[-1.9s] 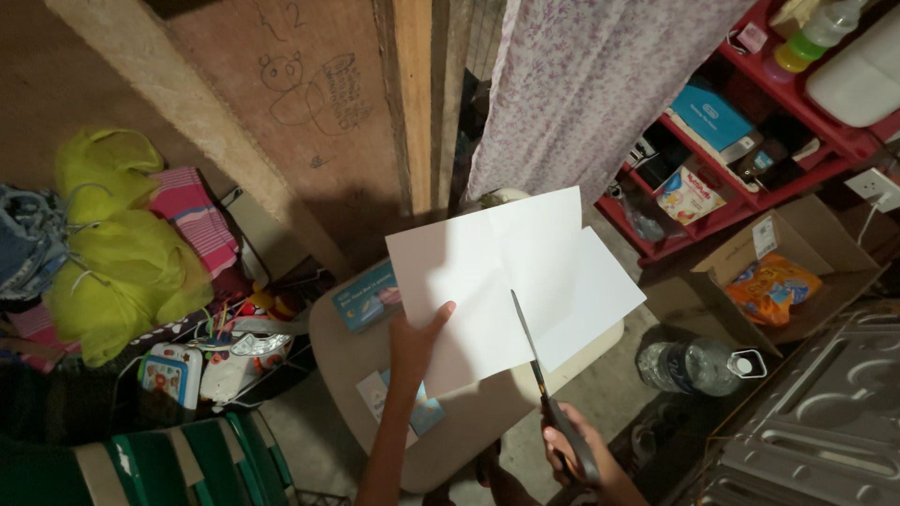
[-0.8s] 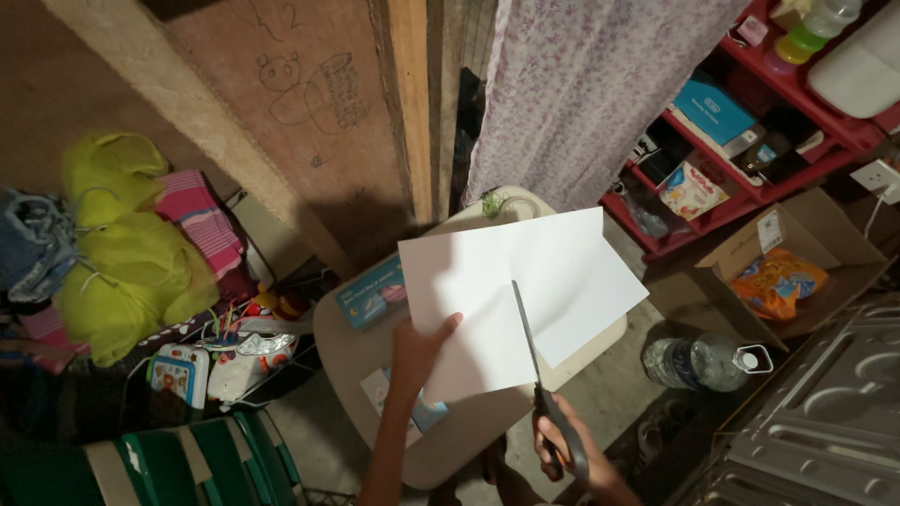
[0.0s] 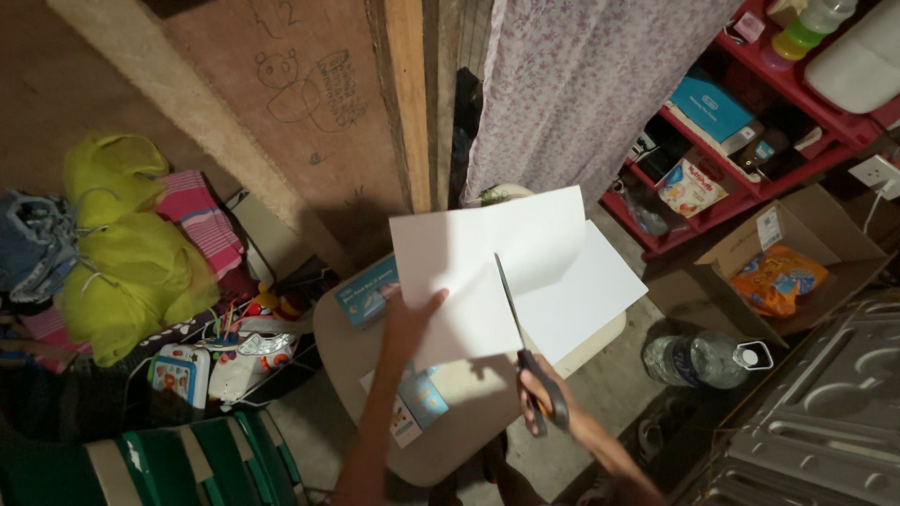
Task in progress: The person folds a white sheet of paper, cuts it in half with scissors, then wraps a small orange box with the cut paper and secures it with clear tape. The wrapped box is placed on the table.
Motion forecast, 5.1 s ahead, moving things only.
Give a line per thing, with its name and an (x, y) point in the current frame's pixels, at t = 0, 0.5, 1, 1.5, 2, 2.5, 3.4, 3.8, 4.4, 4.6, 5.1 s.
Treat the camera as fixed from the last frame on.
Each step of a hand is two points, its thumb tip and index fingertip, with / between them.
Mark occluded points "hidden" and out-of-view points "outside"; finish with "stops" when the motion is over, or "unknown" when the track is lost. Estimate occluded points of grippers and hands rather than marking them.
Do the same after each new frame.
black and orange scissors: (525, 351) (518, 305) (518, 303) (516, 299) (521, 299) (521, 300) (523, 299) (531, 306) (581, 290) (585, 290) (548, 298)
white paper sheet: (478, 278) (458, 253) (454, 252) (454, 256) (456, 256) (462, 259) (463, 263) (467, 276) (457, 348) (454, 370) (481, 348)
white paper half-sheet offcut: hidden (536, 220) (527, 222) (514, 210) (522, 220) (532, 221) (533, 224) (509, 240) (473, 263) stops
left hand: (444, 294)/(430, 297) (445, 261)/(433, 264) (443, 259)/(430, 258) (445, 269)/(430, 271) (448, 268)/(438, 268) (454, 281)/(446, 277) (454, 283)/(442, 282) (454, 292)/(436, 297) (449, 354)/(434, 345) (443, 378)/(430, 376) (472, 353)/(448, 361)
right hand: (523, 372)/(513, 362) (515, 313)/(510, 326) (510, 314)/(513, 326) (513, 312)/(506, 320) (513, 317)/(515, 323) (516, 313)/(513, 321) (513, 308)/(518, 320) (525, 322)/(528, 330) (577, 310)/(588, 301) (587, 310)/(598, 293) (550, 316)/(550, 303)

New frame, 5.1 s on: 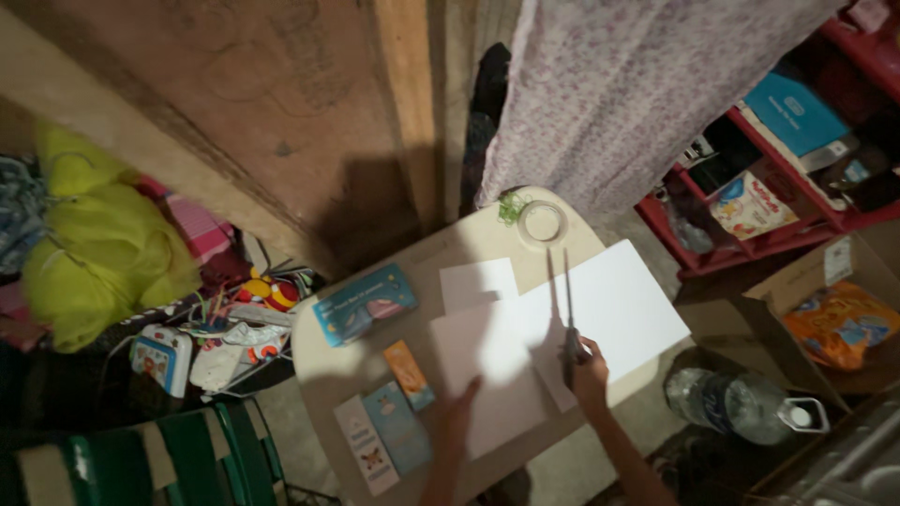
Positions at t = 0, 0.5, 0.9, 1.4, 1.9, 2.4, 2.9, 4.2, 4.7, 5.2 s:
black and orange scissors: (571, 326) (574, 333) (623, 338) (629, 339) (597, 335) (593, 334) stops
white paper sheet: (488, 375) (501, 341) (555, 337) (567, 342) (479, 361) (484, 377) stops
white paper half-sheet offcut: (480, 287) (480, 287) (546, 285) (580, 316) hidden hidden hidden hidden hidden hidden
small orange box: (408, 374) (408, 374) (408, 374) (408, 374) (408, 374) (398, 379) (438, 380) (478, 369) stops
roll of clear tape: (541, 222) (541, 222) (541, 222) (541, 222) (541, 222) (541, 222) (541, 222) (541, 222) (528, 247) (559, 346)
left hand: (478, 379)/(450, 381) (467, 335)/(467, 342) (532, 332)/(525, 326) (577, 331)/(559, 321) (461, 363)/(451, 359) (405, 355)/(378, 351) (437, 353)/(417, 351) (468, 383)/(442, 361) (449, 381)/(436, 362) (495, 330)/(511, 315)
right hand: (571, 347)/(572, 331) (567, 361)/(573, 345) (610, 360)/(619, 349) (621, 360)/(635, 353) (595, 360)/(611, 341) (586, 366)/(609, 337) (503, 427)/(500, 387) (540, 294)/(543, 263) (540, 259)/(545, 253) (609, 359)/(582, 343)

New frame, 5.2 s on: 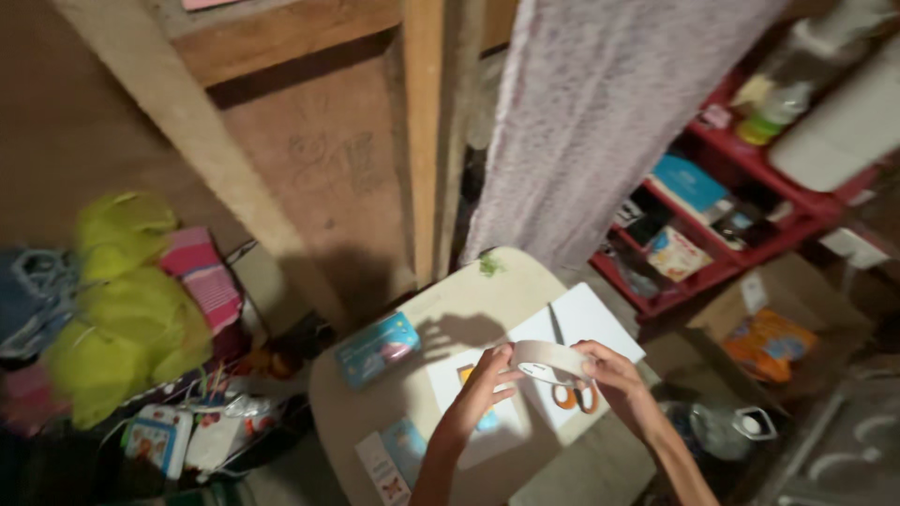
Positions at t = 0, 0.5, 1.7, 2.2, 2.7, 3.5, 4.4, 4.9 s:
roll of clear tape: (550, 361) (552, 399) (608, 430) (635, 455) (615, 453) (603, 463) (588, 454) (581, 450)
left hand: (502, 355)/(510, 350) (523, 392)/(530, 391) (590, 447)/(609, 432) outside/(662, 458) (646, 499)/(635, 461) (627, 497)/(601, 437) (610, 481)/(582, 426) (584, 452)/(569, 410)
right hand: (586, 363)/(566, 358) (581, 408)/(565, 387) (630, 444)/(621, 403) (678, 469)/(657, 416) (690, 444)/(632, 426) (649, 464)/(614, 465) (637, 468)/(605, 455) outside/(594, 465)

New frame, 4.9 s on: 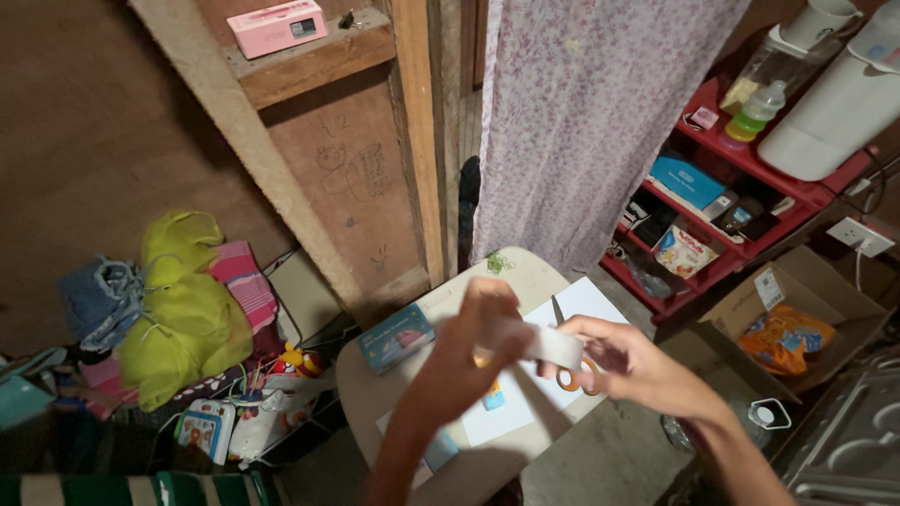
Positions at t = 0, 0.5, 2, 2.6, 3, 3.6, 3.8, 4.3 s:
roll of clear tape: (534, 342) (551, 311) (546, 338) (546, 333) (545, 310) (537, 292) (534, 287) (470, 272)
left hand: (530, 334)/(520, 308) (534, 331)/(531, 321) (533, 327)/(545, 287) (535, 324)/(536, 295) (538, 336)/(530, 326) (527, 322)/(521, 314) (526, 316)/(514, 299) (456, 271)/(450, 262)
right hand: (570, 379)/(549, 357) (538, 355)/(546, 318) (553, 346)/(550, 371) (566, 353)/(549, 363) (560, 352)/(535, 326) (537, 328)/(538, 304) (523, 314)/(517, 303) (474, 289)/(483, 305)

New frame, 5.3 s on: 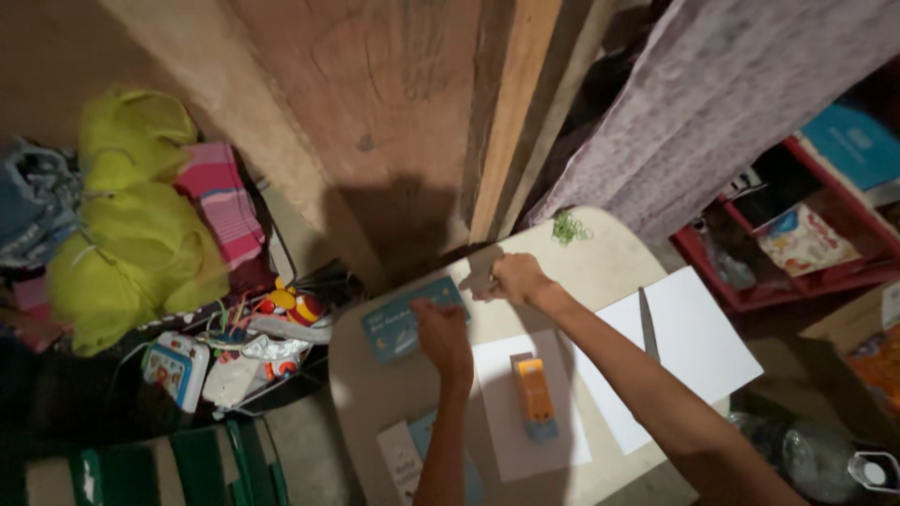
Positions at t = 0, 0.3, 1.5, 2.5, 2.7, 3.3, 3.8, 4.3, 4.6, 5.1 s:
white paper sheet: (530, 402) (530, 402) (530, 402) (530, 402) (530, 402) (530, 402) (551, 389) (558, 383) stops
small orange box: (536, 398) (536, 398) (536, 398) (536, 398) (536, 398) (564, 383) (556, 378) stops
roll of clear tape: (487, 273) (488, 275) (503, 274) (513, 271) stops
left hand: (452, 307)/(433, 305) (463, 305)/(430, 305) (466, 305)/(440, 305) (458, 306)/(441, 302) (451, 317)/(443, 312) (518, 413)/(497, 392) (523, 397)/(516, 414) (549, 400)/(520, 374) (555, 393)/(525, 364) (554, 395)/(543, 404)
right hand: (478, 301)/(502, 289) (483, 303)/(487, 291) (508, 309)/(508, 271) (582, 296)/(586, 256) (639, 386)/(650, 365) (561, 398)/(570, 385) (551, 394)/(556, 381) stops

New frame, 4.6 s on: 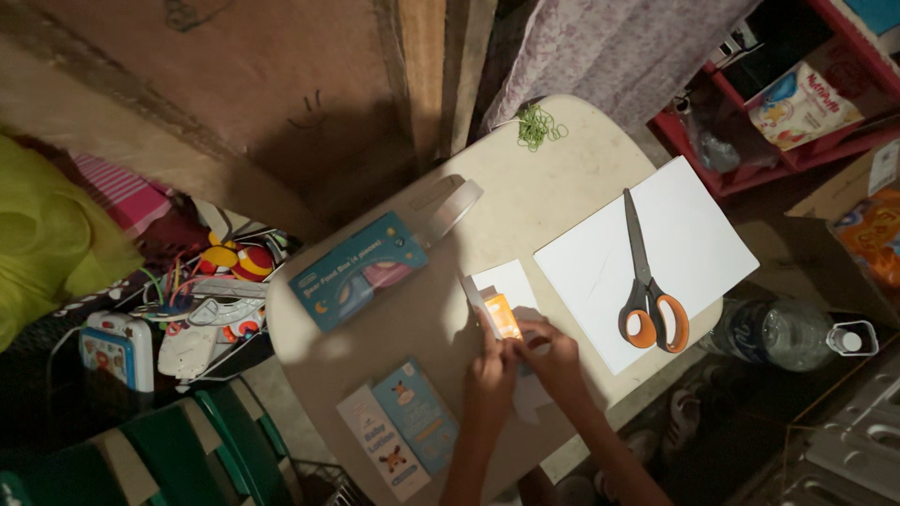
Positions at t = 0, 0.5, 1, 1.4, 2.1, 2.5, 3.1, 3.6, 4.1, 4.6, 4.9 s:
white paper sheet: (510, 335) (512, 339) (515, 337) (507, 342) (492, 352) (497, 347) (500, 342) (504, 346) (513, 341) (518, 333) (519, 332)
left hand: (511, 344)/(477, 314) (511, 344)/(502, 352) (503, 343)/(482, 305) (486, 349)/(460, 311) (447, 313)/(453, 273) (478, 380)/(427, 356) (471, 364)/(418, 355) (459, 357)/(426, 343) (508, 361)/(464, 320) (522, 343)/(469, 308) (518, 348)/(471, 308)
right hand: (514, 345)/(516, 326) (514, 347)/(519, 329) (513, 348)/(517, 328) (505, 347)/(520, 324) (514, 359)/(533, 322) (496, 365)/(512, 327) (503, 360)/(515, 326) (509, 352)/(513, 329) (510, 352)/(514, 332) (525, 358)/(516, 340) (528, 365)/(519, 340)

